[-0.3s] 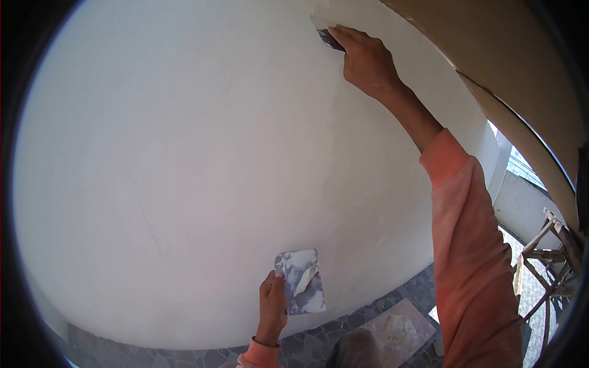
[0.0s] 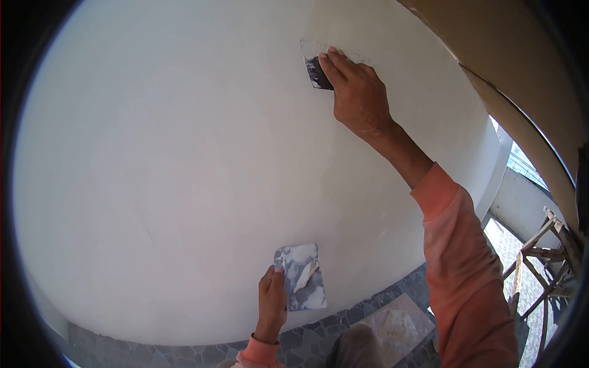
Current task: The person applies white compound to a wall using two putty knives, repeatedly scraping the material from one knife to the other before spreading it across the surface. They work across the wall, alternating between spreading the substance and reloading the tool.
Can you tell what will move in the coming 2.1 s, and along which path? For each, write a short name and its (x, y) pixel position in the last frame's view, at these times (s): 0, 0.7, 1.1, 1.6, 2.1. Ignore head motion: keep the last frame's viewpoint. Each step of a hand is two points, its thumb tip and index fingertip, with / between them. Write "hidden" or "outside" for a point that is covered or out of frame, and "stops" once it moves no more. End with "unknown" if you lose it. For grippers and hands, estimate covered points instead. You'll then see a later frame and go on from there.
dark putty knife with white-coated edge: (321, 67) (320, 113) (369, 2) (324, 21) outside
right hand: (341, 80)/(324, 58) (338, 130)/(325, 104) (368, 18)/(369, 9) (347, 35)/(332, 11) (366, 9)/outside

